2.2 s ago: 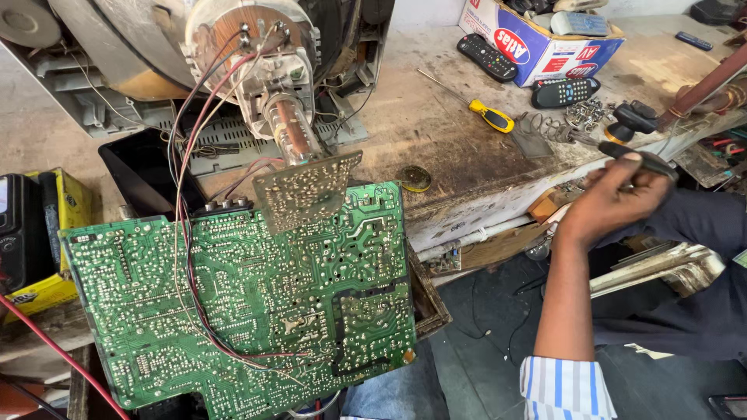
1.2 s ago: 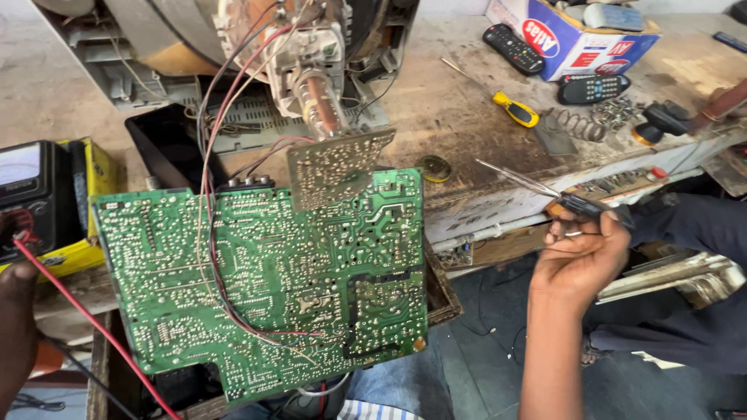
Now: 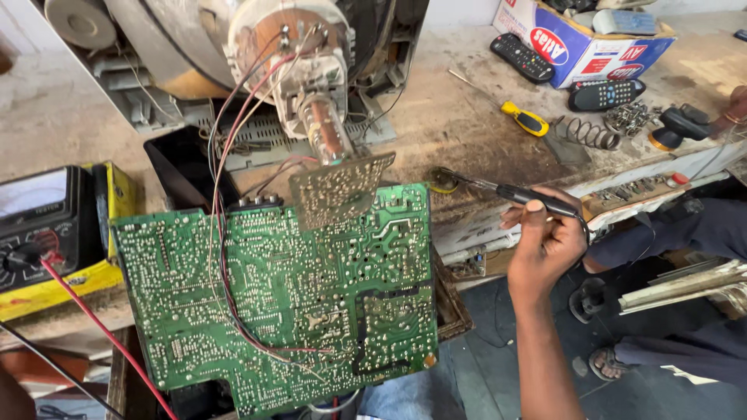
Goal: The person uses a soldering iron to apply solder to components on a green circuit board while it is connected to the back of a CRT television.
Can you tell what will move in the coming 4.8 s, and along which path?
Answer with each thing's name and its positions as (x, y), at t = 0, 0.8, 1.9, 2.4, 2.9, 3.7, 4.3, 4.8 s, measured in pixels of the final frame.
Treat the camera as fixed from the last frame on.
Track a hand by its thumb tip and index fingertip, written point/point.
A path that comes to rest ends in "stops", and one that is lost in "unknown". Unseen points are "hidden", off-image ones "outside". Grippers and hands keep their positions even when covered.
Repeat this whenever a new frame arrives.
black-handled soldering iron: (509, 191) (671, 266) (634, 281) (632, 286) (618, 280) (503, 313) (492, 308) (487, 266)
thin piece of solder wire: hidden hidden (436, 229) (405, 234) (374, 250) (364, 279) stops
left hand: (54, 288)/(51, 274) (455, 125)/(432, 101) (448, 249)/(440, 199) (407, 250)/(407, 228) (364, 264)/(366, 247) (341, 268)/(351, 250) stops
right hand: (537, 202)/(537, 192) (706, 312)/(682, 290) (685, 322)/(669, 309) (682, 323)/(659, 312) (664, 314)/(639, 294) (551, 371)/(556, 333) (531, 358)/(540, 328) (524, 303)/(527, 279)

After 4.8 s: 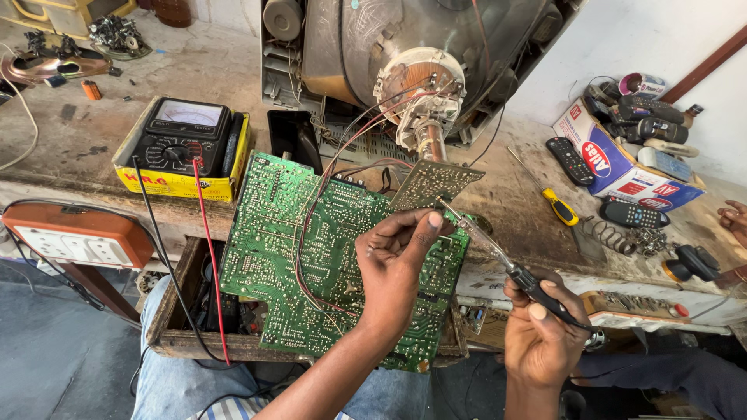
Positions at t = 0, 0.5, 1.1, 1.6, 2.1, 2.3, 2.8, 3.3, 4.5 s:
black-handled soldering iron: (517, 274) (551, 279) (545, 269) (529, 267) (516, 256) (516, 255) (516, 257) (516, 257) (529, 262)
right hand: (537, 310)/(546, 290) (575, 314)/(590, 295) (569, 299)/(582, 280) (549, 296)/(559, 279) (537, 286)/(545, 269) (535, 283)/(545, 267) (533, 286)/(545, 269) (533, 286)/(545, 268) (551, 289)/(560, 274)

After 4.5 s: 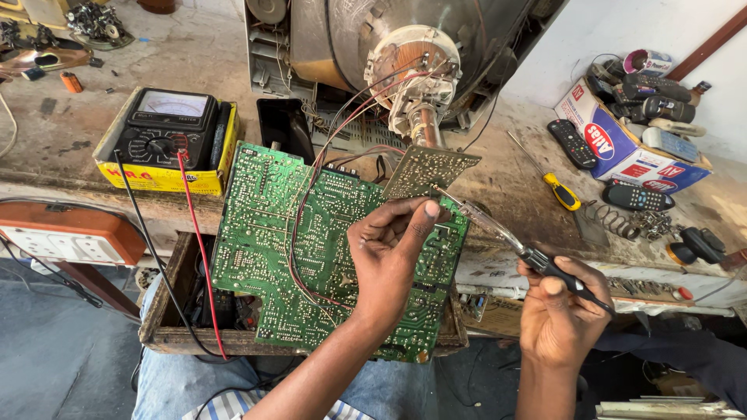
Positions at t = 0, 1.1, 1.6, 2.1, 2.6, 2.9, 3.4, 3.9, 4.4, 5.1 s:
black-handled soldering iron: (528, 254) (528, 254) (525, 253) (519, 256) (524, 258) (520, 257) (530, 257) (574, 283) (638, 309) (577, 332)
left hand: (430, 209)/(435, 204) (432, 210)/(434, 203) (437, 211)/(436, 204) (434, 209)/(436, 204) (438, 209)/(438, 202) (435, 209)/(436, 203) (435, 209)/(437, 202) (437, 207)/(440, 204) (384, 215)/(385, 200) (369, 294)/(375, 285)
right hand: (551, 282)/(561, 266) (550, 281)/(556, 262) (546, 279)/(554, 264) (538, 285)/(551, 270) (543, 286)/(554, 274) (539, 287)/(553, 273) (552, 291)/(563, 275) (590, 318)/(602, 311) (638, 365)/(638, 359) (595, 361)/(599, 357)

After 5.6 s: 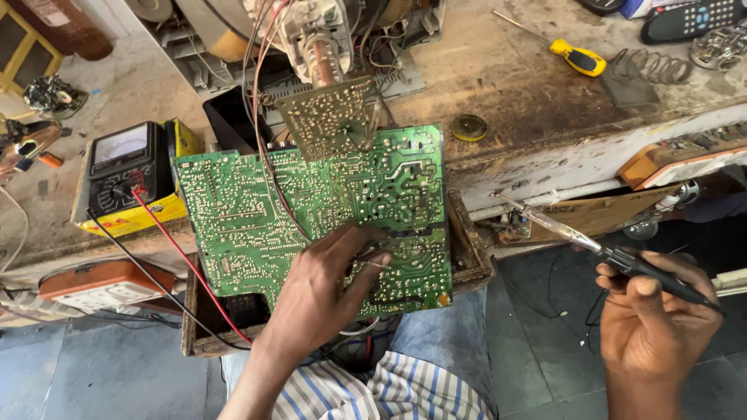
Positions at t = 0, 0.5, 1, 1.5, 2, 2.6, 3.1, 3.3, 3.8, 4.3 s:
black-handled soldering iron: (607, 253) (600, 253) (591, 253) (586, 253) (575, 251) (550, 254) (525, 252) (517, 251) (515, 251) (518, 241)
thin piece of solder wire: (369, 262) (377, 239) (376, 247) (373, 247) (373, 245) (379, 245) (391, 239) (388, 237) (382, 225) (383, 216)
left hand: (382, 255)/(378, 236) (390, 225)/(392, 217) (391, 228)/(389, 225) (387, 225)/(385, 218) (386, 223)/(382, 217) (391, 216)/(387, 213) (401, 210)/(396, 211) (399, 210)/(394, 207) (391, 203)/(389, 195) (393, 196)/(391, 189)
right hand: (637, 279)/(643, 269) (633, 283)/(639, 267) (623, 279)/(626, 262) (620, 279)/(621, 261) (607, 278)/(611, 261) (576, 279)/(584, 260) (543, 273)/(555, 256) (537, 272)/(548, 255) (534, 271)/(546, 256) (537, 263)/(549, 246)

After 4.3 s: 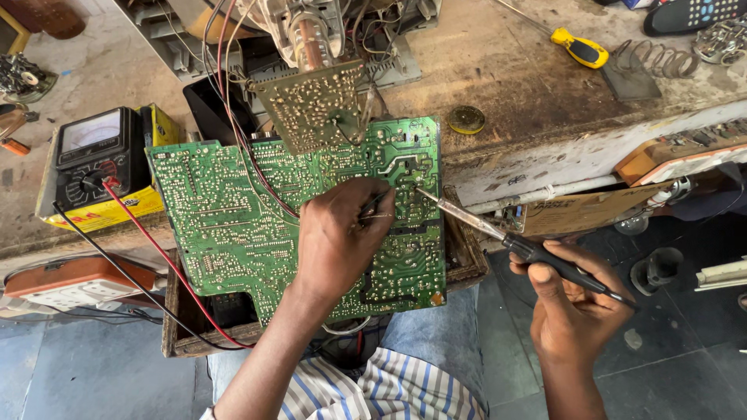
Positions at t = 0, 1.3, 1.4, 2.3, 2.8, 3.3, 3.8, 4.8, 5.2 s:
black-handled soldering iron: (517, 244) (507, 229) (507, 227) (507, 230) (495, 245) (494, 243) (498, 245) (509, 244) (519, 244)
right hand: (537, 267)/(549, 249) (530, 245)/(537, 231) (531, 242)/(537, 228) (529, 246)/(536, 226) (514, 262)/(517, 242) (510, 260)/(516, 237) (514, 263)/(521, 240) (530, 266)/(536, 249) (538, 266)/(546, 250)

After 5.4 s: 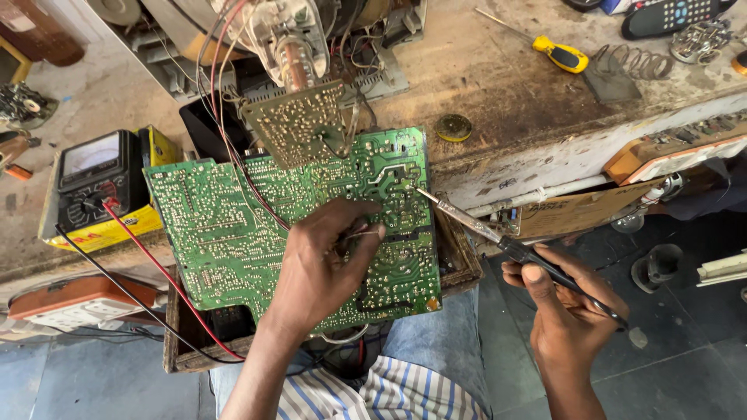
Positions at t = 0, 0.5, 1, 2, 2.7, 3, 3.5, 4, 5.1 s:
black-handled soldering iron: (514, 249) (516, 251) (524, 260) (508, 265) (508, 264) (508, 264) stops
thin piece of solder wire: (364, 232) (372, 236) (384, 249) stops
left hand: (378, 229)/(377, 205) (380, 232)/(377, 225) (392, 241)/(389, 236) (400, 234)/(393, 230) (399, 231)/(392, 227) stops
right hand: (532, 267)/(540, 247) (535, 271)/(544, 250) (543, 282)/(552, 262) (528, 280)/(532, 261) (526, 282)/(532, 262) (525, 284)/(531, 263) (522, 281)/(529, 260) stops

